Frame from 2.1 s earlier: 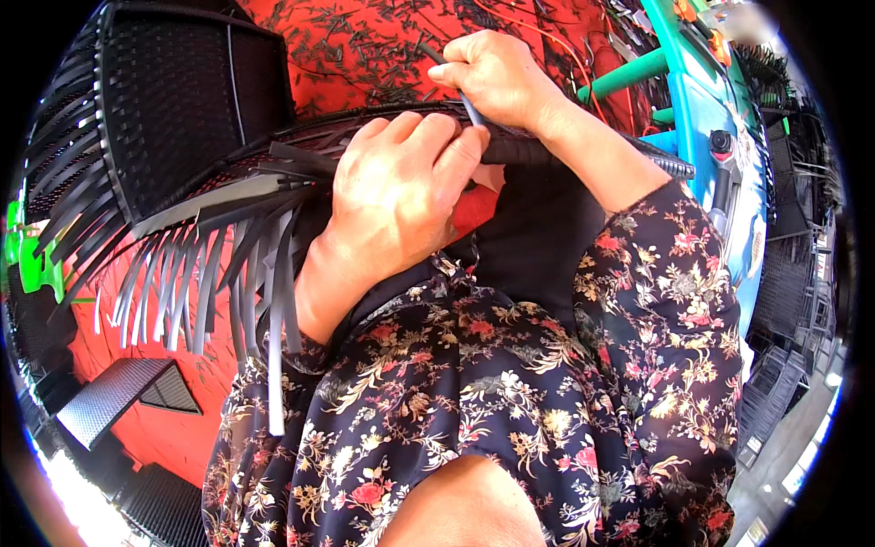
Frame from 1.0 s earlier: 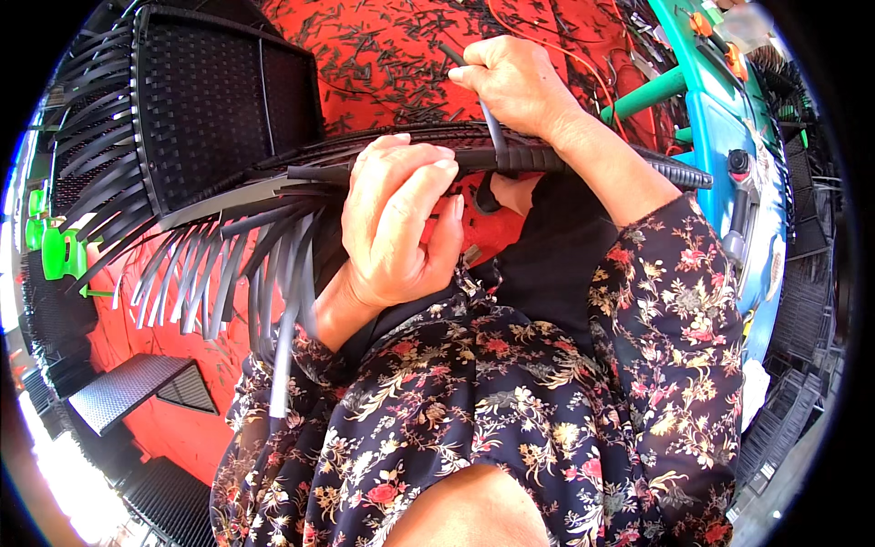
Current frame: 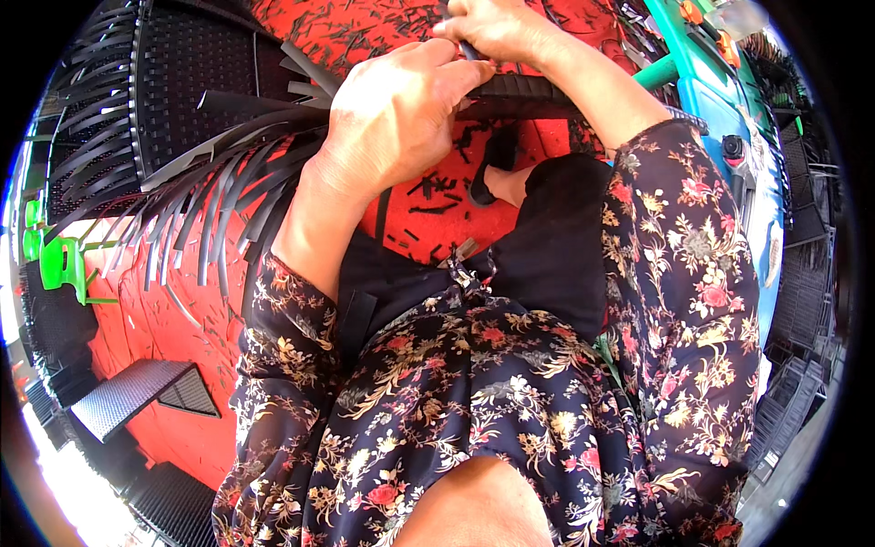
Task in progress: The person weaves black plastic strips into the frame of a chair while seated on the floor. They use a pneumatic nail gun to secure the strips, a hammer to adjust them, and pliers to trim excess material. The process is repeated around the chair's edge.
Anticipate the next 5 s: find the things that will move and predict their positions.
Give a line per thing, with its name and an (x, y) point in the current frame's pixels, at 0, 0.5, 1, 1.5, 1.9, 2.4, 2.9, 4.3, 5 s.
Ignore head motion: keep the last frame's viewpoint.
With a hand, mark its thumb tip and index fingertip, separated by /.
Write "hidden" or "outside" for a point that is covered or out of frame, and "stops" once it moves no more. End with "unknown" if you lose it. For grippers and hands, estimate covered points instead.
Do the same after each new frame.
black woven chair frame: (294, 120) (285, 122) (287, 128) (289, 129) (282, 125) (283, 125) (293, 130) (268, 138) (282, 130)
black plastic wrapping strip: (469, 51) (469, 54) (469, 64) (477, 74) (491, 67) (483, 83) (489, 90) (459, 101) (472, 126)
left hand: (448, 96)/(482, 68) (435, 90)/(481, 66) (427, 97)/(477, 71) (428, 102)/(483, 78) (431, 101)/(476, 78) (441, 97)/(473, 71) (433, 108)/(474, 76) (426, 90)/(465, 12) (453, 99)/(469, 77)
right hand: (438, 34)/(448, 34) (478, 46)/(449, 45) (471, 75)/(449, 66) (467, 93)/(434, 84) (489, 53)/(464, 31) (502, 53)/(478, 26) (461, 96)/(433, 91) (476, 119)/(473, 93) (471, 178)/(481, 176)

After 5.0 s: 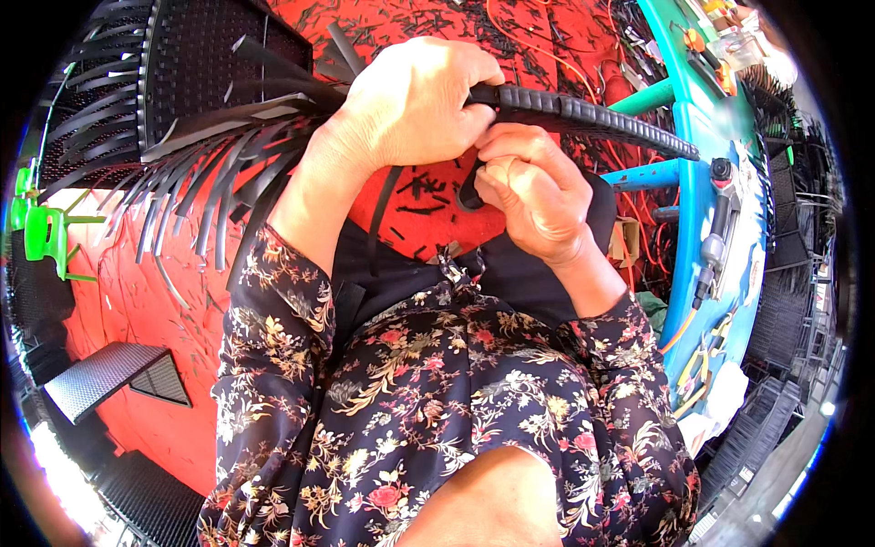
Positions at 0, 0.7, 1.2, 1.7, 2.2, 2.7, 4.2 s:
black woven chair frame: (301, 103) (305, 115) (273, 136) (279, 117) (281, 128) (272, 132) (301, 100)
black plastic wrapping strip: (489, 123) (494, 117) (492, 149) (498, 126) (497, 131) (501, 125) (490, 65)
left hand: (472, 96)/(489, 78) (491, 105)/(473, 97) (486, 138)/(476, 131) (494, 118)/(473, 109) (488, 123)/(469, 119) (481, 131)/(485, 121) (477, 97)/(487, 65)
right hand: (481, 172)/(493, 170) (487, 151)/(495, 154) (494, 160)/(509, 165) (502, 135)/(513, 147) (502, 132)/(509, 144) (528, 110)/(529, 118) (463, 45)/(474, 46)

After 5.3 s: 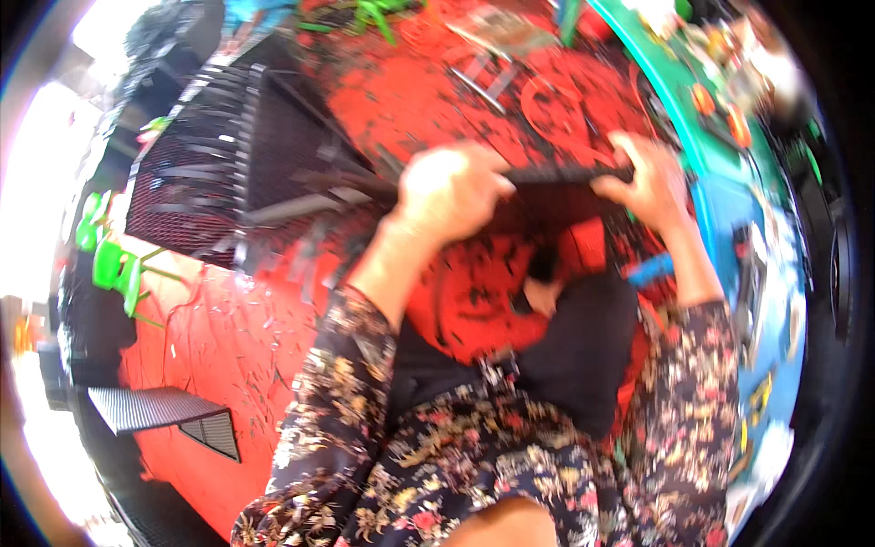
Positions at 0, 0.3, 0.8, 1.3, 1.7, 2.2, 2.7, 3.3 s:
black woven chair frame: (358, 191) (352, 211) (358, 217) (388, 208) (468, 233) (470, 230) (470, 234) (395, 242)
left hand: (503, 184)/(495, 170) (519, 185)/(509, 171) (517, 193)/(506, 177) (520, 189)/(510, 183) (504, 188)/(500, 174) (472, 196)/(474, 183) (471, 205)/(473, 189) (527, 245)/(524, 225)
right hand: (596, 186)/(615, 138) (575, 180)/(586, 143) (566, 185)/(577, 165) (556, 188)/(565, 152) (735, 333)/(747, 319) (757, 431)/(760, 431) (758, 433)/(764, 431) (743, 300)/(754, 309)

